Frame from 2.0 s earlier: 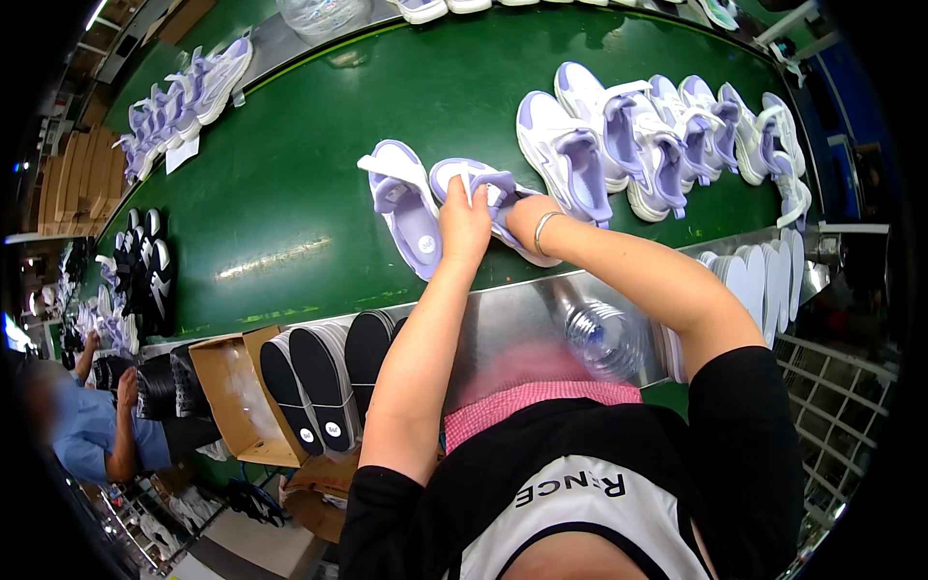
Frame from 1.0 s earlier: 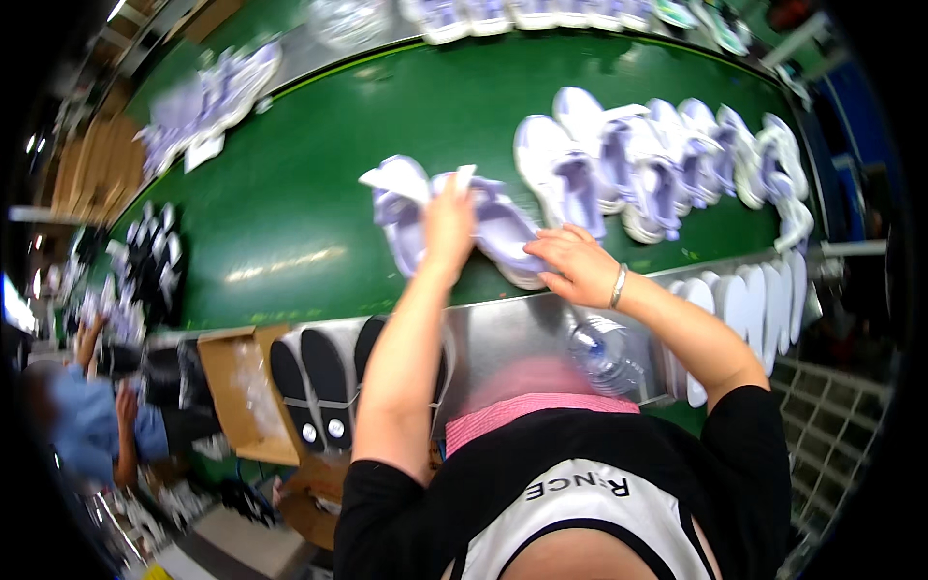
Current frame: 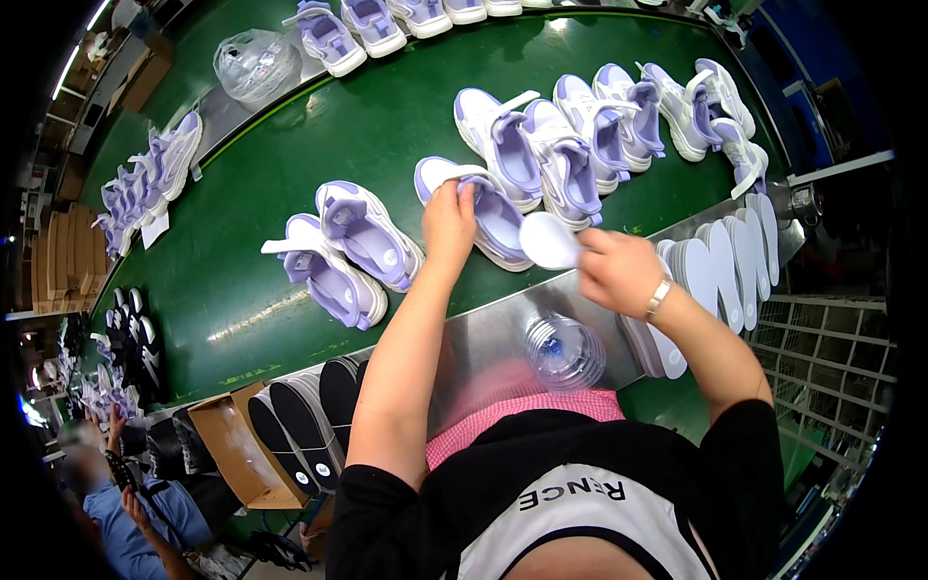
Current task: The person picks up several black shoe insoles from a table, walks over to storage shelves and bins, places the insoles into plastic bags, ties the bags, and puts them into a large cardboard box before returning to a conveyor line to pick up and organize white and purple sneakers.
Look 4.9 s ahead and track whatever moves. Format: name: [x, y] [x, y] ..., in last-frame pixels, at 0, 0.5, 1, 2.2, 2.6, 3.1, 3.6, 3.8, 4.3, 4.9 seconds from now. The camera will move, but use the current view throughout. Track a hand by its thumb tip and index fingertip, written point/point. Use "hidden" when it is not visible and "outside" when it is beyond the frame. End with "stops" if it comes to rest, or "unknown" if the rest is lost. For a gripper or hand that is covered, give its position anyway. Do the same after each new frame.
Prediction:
white and purple sneaker: [476, 212] [475, 211] [472, 216] [478, 220] [431, 208] [405, 205] stops
white and purple sneaker: [497, 146] [497, 146] [497, 146] [497, 146] [497, 146] [521, 163] [518, 200] [512, 211] [498, 219] [490, 221]
pale lavender insole: [558, 244] [503, 227] hidden hidden [438, 225] [425, 222] [410, 220] stops
pale lavender insole: hidden hidden hidden hidden hidden [714, 274] [686, 255] [594, 253] [517, 237] [506, 236]
left hand: [475, 187]/[464, 180] [460, 183]/[452, 181] [466, 198]/[457, 197] [464, 194]/[474, 198] [393, 184]/[385, 175] [530, 220]/[519, 206] [499, 174]/[473, 164] [494, 187]/[480, 192] [474, 191]/[466, 197] [470, 198]/[462, 204]
right hand: [594, 275]/[591, 268] [540, 259]/[539, 239] [505, 246]/[504, 244] [477, 212]/[477, 223] [579, 292]/[577, 287] [709, 289]/[723, 280] [697, 252]/[693, 262] [579, 239]/[581, 251] [558, 274]/[558, 258] [509, 250]/[508, 250]

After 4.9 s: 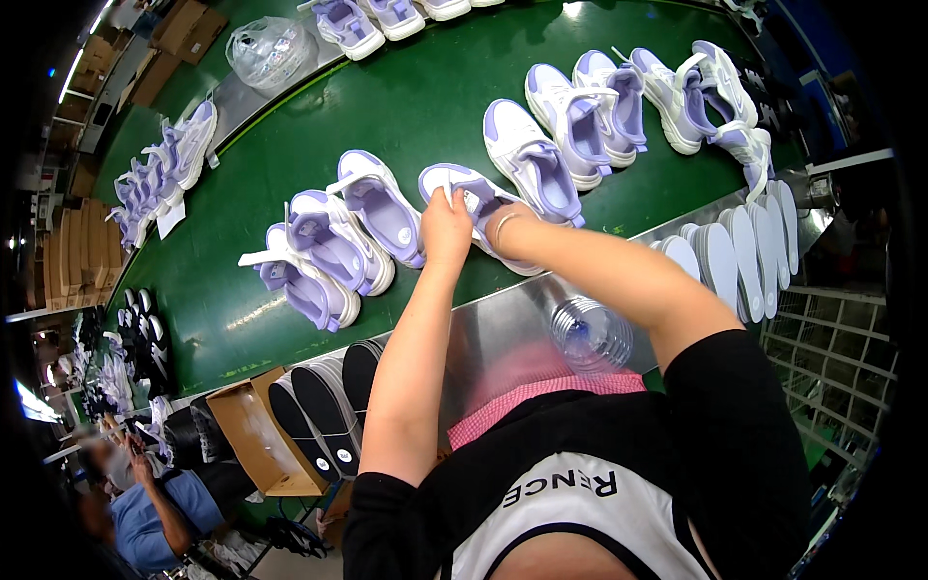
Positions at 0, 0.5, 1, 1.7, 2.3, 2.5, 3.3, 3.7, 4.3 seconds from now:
white and purple sneaker: [480, 216] [476, 214] [445, 198] [428, 204] stops
white and purple sneaker: [531, 162] [531, 162] [531, 162] [508, 179] [525, 173] [520, 172] [526, 199] stops
pale lavender insole: [500, 228] [493, 227] [448, 213] [436, 216] stops
pale lavender insole: hidden hidden [689, 295] [689, 295] [692, 284] [689, 280] [546, 205] [551, 206] hidden
left hand: [460, 193]/[453, 199] [457, 193]/[449, 200] [424, 173]/[396, 148] [516, 216]/[478, 188] [520, 193]/[512, 165] [510, 194]/[513, 177] [523, 160]/[523, 172] [526, 159]/[525, 170] [522, 168]/[523, 175]
right hand: [503, 243]/[503, 243] [531, 278]/[522, 269] [681, 135]/[688, 118] [743, 78]/[732, 85] [676, 309]/[694, 293] [679, 312]/[698, 294] [565, 222]/[570, 222] [574, 236]/[573, 217] [557, 226]/[554, 223]

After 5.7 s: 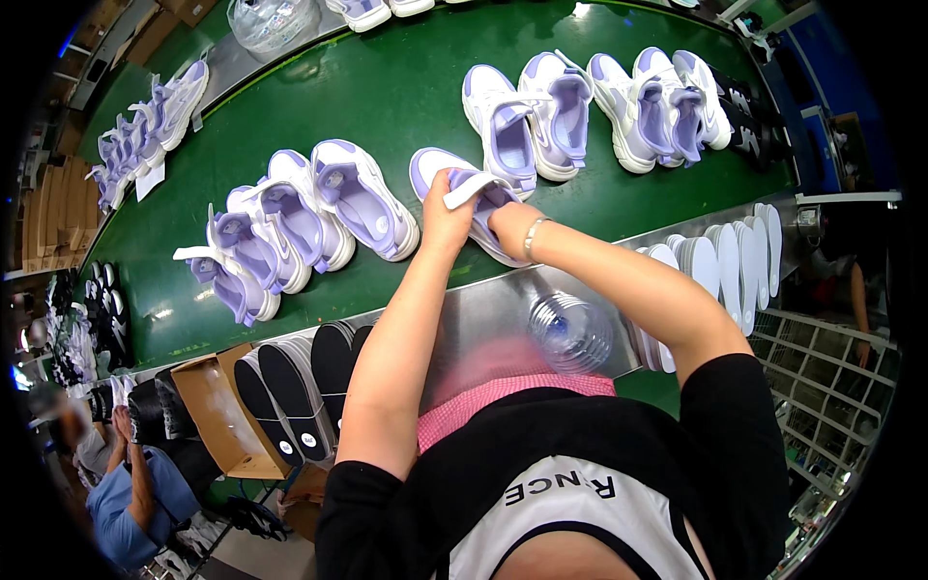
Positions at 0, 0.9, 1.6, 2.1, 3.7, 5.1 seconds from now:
white and purple sneaker: [473, 204] [470, 206] [406, 163] stops
white and purple sneaker: [499, 128] [499, 128] [494, 123] [507, 169] [517, 192] [475, 155]
white and purple sneaker: [555, 115] [555, 115] [555, 115] [555, 115] [555, 115] [565, 131]
pale lavender insole: hidden [491, 219] [412, 177] stops
pale lavender insole: hidden hidden [711, 276] [681, 254] hidden [483, 168]
left hand: [477, 187]/[466, 174] [472, 188]/[460, 173] [536, 193]/[520, 176] [513, 154]/[493, 141] [513, 172]/[490, 162] [601, 197]/[599, 174]
right hand: [504, 235]/[501, 237] [533, 280]/[526, 262] [698, 306]/[716, 296] [683, 259]/[677, 263] [552, 222]/[544, 217] [685, 289]/[698, 269]

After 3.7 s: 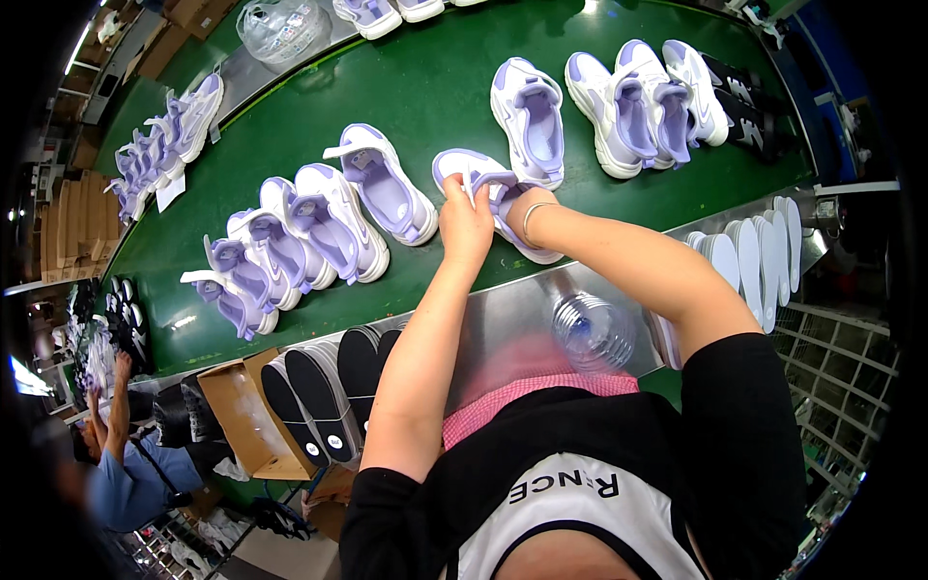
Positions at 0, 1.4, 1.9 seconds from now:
white and purple sneaker: [496, 203] [446, 171] [446, 171]
white and purple sneaker: [528, 123] [544, 137] [556, 166]
pale lavender insole: hidden [694, 282] [703, 252]
left hand: [485, 186]/[462, 177] [582, 206]/[578, 182] [551, 141]/[540, 137]
right hand: [533, 233]/[527, 227] [679, 299]/[694, 277] [710, 292]/[716, 285]

